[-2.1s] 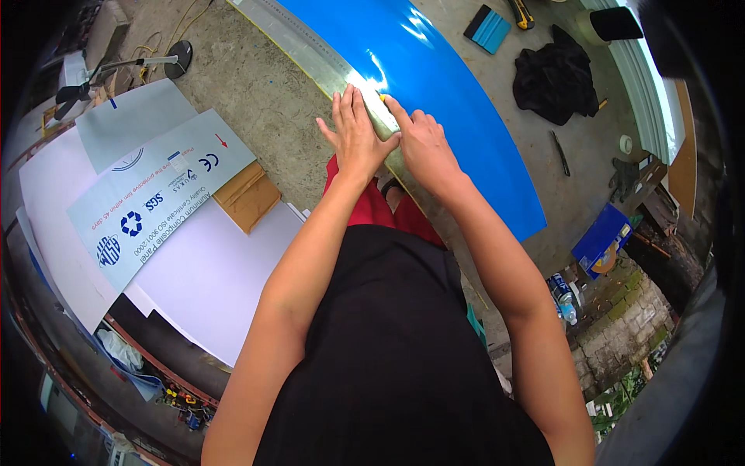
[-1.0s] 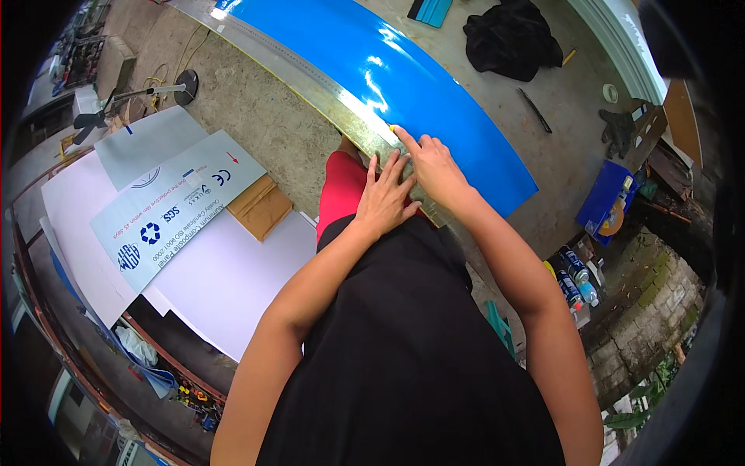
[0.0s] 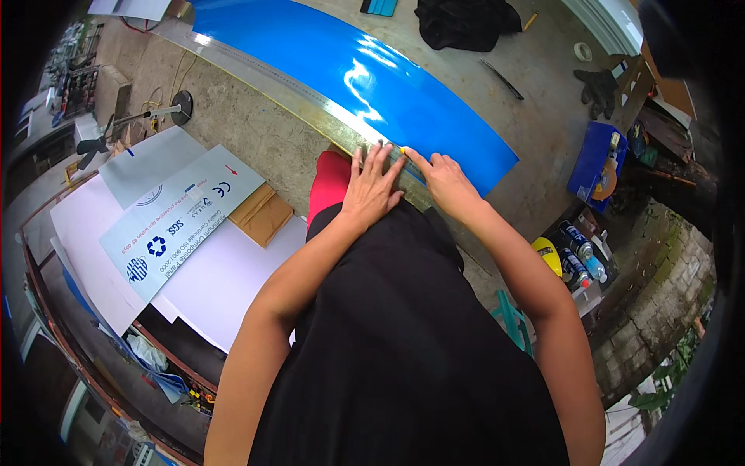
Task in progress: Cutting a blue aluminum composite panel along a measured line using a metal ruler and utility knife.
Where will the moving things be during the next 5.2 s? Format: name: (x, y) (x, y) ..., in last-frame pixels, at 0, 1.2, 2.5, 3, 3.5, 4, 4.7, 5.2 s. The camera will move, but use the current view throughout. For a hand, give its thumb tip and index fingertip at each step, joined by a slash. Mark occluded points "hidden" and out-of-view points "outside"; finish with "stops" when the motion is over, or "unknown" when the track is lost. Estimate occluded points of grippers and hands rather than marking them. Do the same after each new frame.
long metal ruler: (298, 90) (299, 92) (309, 97) (304, 95) (287, 86) (298, 89) (318, 89) (356, 127)
black and yellow utility knife: (406, 151) (433, 173) (481, 215) (503, 213) (514, 193) (514, 201) stops
left hand: (399, 192)/(403, 154) (410, 213)/(428, 183) (403, 215)/(426, 184) (405, 210)/(426, 181) (395, 179)/(401, 151) (372, 155)/(373, 125) (363, 133)/(370, 114) (361, 143)/(363, 124)
right hand: (434, 178)/(410, 150) (455, 200)/(432, 170) (495, 239)/(476, 213) (497, 231)/(507, 199) (497, 207)/(519, 192) (468, 217)/(481, 205) (474, 209)/(481, 203) (467, 224)/(478, 215)

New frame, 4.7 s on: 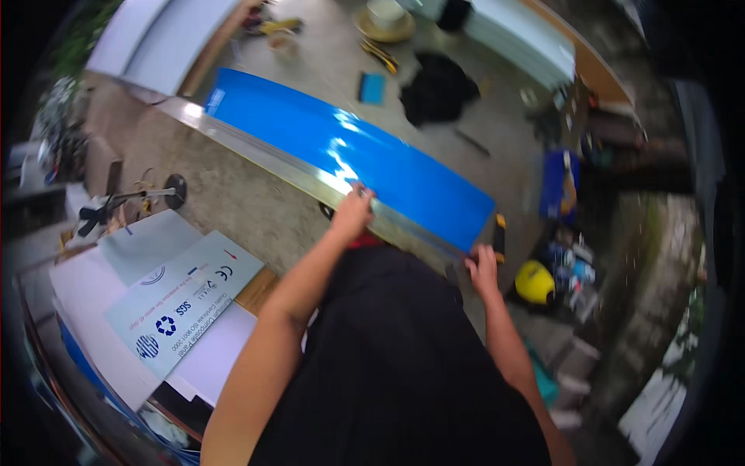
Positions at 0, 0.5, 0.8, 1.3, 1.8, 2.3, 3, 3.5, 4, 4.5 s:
long metal ruler: (327, 177) (365, 208) (366, 212) stops
left hand: (369, 213)/(373, 196) (370, 222)/(370, 205) (366, 219)/(366, 204) stops
right hand: (469, 261)/(474, 254) (466, 274)/(473, 264) (465, 273)/(472, 264) (464, 276)/(471, 268) (467, 278)/(473, 271) stops

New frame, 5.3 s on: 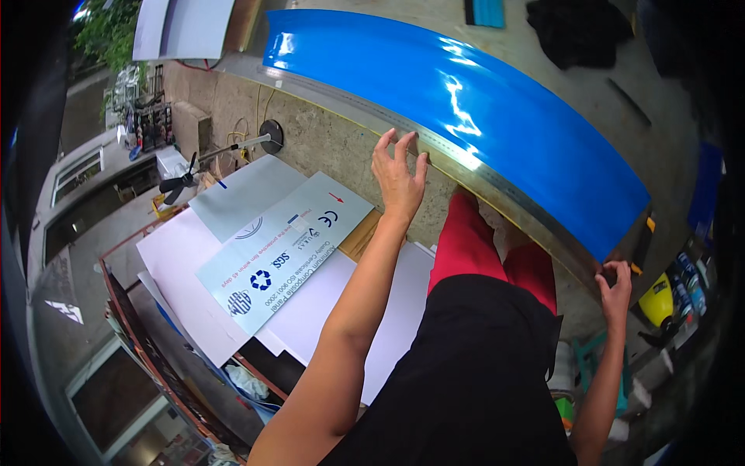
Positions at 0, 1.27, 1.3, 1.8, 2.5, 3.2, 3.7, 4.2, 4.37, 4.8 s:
long metal ruler: (447, 148) (447, 140) (448, 140) (453, 145) (439, 157) (460, 172) (459, 173) (403, 213) (409, 215) (545, 174)
left hand: (424, 157)/(412, 135) (422, 139)/(401, 112) (422, 139)/(401, 112) (423, 140)/(404, 115) (404, 141)/(385, 114) (396, 140)/(388, 144) (402, 134)/(408, 134) (398, 210)/(398, 212) (420, 238)/(418, 240) (509, 240)/(501, 232)
right hand: (601, 278)/(608, 270) (620, 284)/(622, 279) (620, 285)/(623, 280) (622, 289)/(625, 283) (599, 278)/(609, 278) (591, 290)/(594, 291) (591, 311)/(595, 310) (453, 291)/(468, 272) (444, 297)/(449, 287) (476, 272)/(477, 268)

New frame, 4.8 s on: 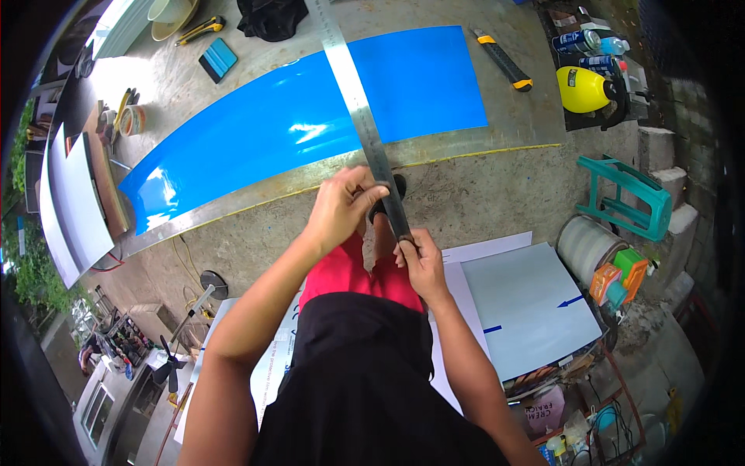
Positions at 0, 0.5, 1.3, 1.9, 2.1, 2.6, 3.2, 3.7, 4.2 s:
long metal ruler: (361, 114) (342, 116) (373, 104) (377, 104) stops
left hand: (382, 190)/(371, 191) (365, 183)/(348, 178) (385, 153)/(368, 93) (386, 153)/(370, 95) (383, 156)/(373, 100) (384, 158)/(374, 99) (384, 151)/(371, 96) unknown
right hand: (400, 242)/(399, 239) (385, 230)/(385, 229) (395, 215)/(394, 212) (398, 216)/(395, 209) (399, 223)/(397, 214) stops

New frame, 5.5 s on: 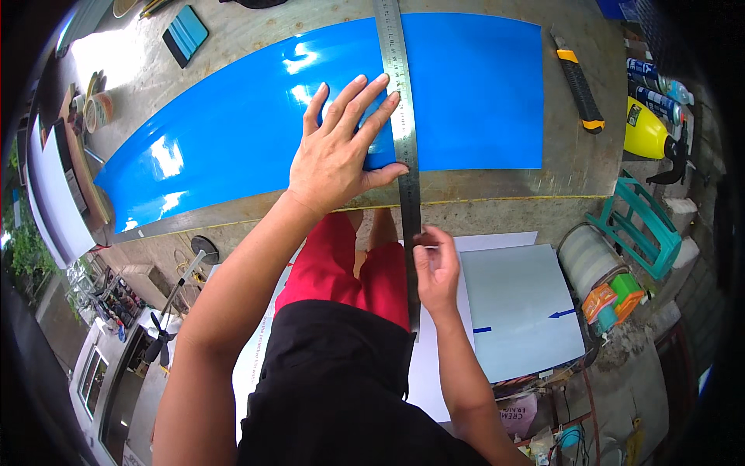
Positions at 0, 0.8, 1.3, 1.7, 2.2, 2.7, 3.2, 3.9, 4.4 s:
black pen: hidden hidden hidden hidden (500, 214) (490, 229) (504, 230) (497, 235) (458, 206)
left hand: (405, 172)/(400, 97) (403, 170)/(397, 97) (405, 185)/(398, 96) (405, 183)/(393, 94) (405, 185)/(396, 98) (403, 186)/(396, 99) (405, 190)/(394, 102) (407, 192)/(394, 105) (402, 182)/(395, 97)
right hand: (421, 245)/(425, 229) outside outside outside (472, 202)/(473, 193) (457, 229)/(482, 195) (485, 244)/(529, 202) (468, 210)/(481, 204) (421, 179)/(434, 178)

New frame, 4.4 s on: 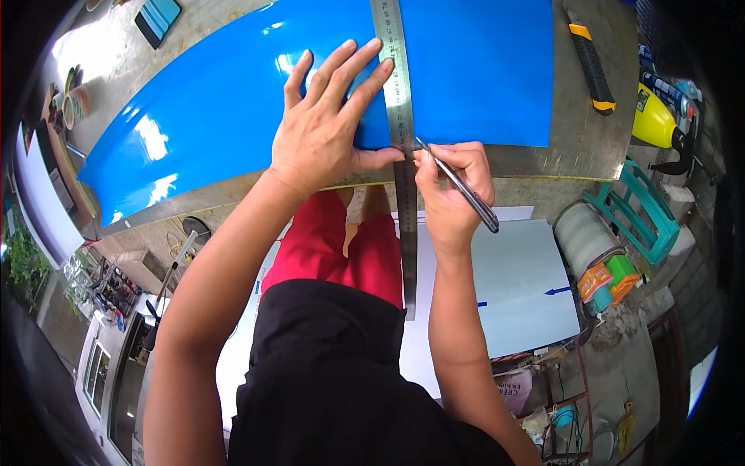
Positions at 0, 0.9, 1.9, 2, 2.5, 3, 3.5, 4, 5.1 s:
long metal ruler: (398, 89) (397, 92) (398, 92) (398, 92) (397, 92) (396, 93) (395, 80) (378, 22) (201, 185)
black pen: (459, 184) (455, 181) (455, 182) (454, 181) (453, 180) (471, 183) (421, 260) (460, 321) (409, 171)
left hand: (398, 158)/(391, 65) (401, 163)/(394, 65) (401, 161)/(393, 64) (404, 163)/(397, 65) (402, 160)/(399, 63) (399, 157)/(393, 62) (399, 147)/(391, 59) (326, 143)/(318, 48) (200, 168)/(208, 167)
right hand: (419, 155)/(433, 154) (419, 149)/(434, 151) (416, 147)/(434, 150) (420, 147)/(434, 148) (418, 145)/(433, 149) (436, 155)/(448, 155) (412, 240)/(410, 229) (449, 295)/(446, 282) (387, 162)/(353, 136)

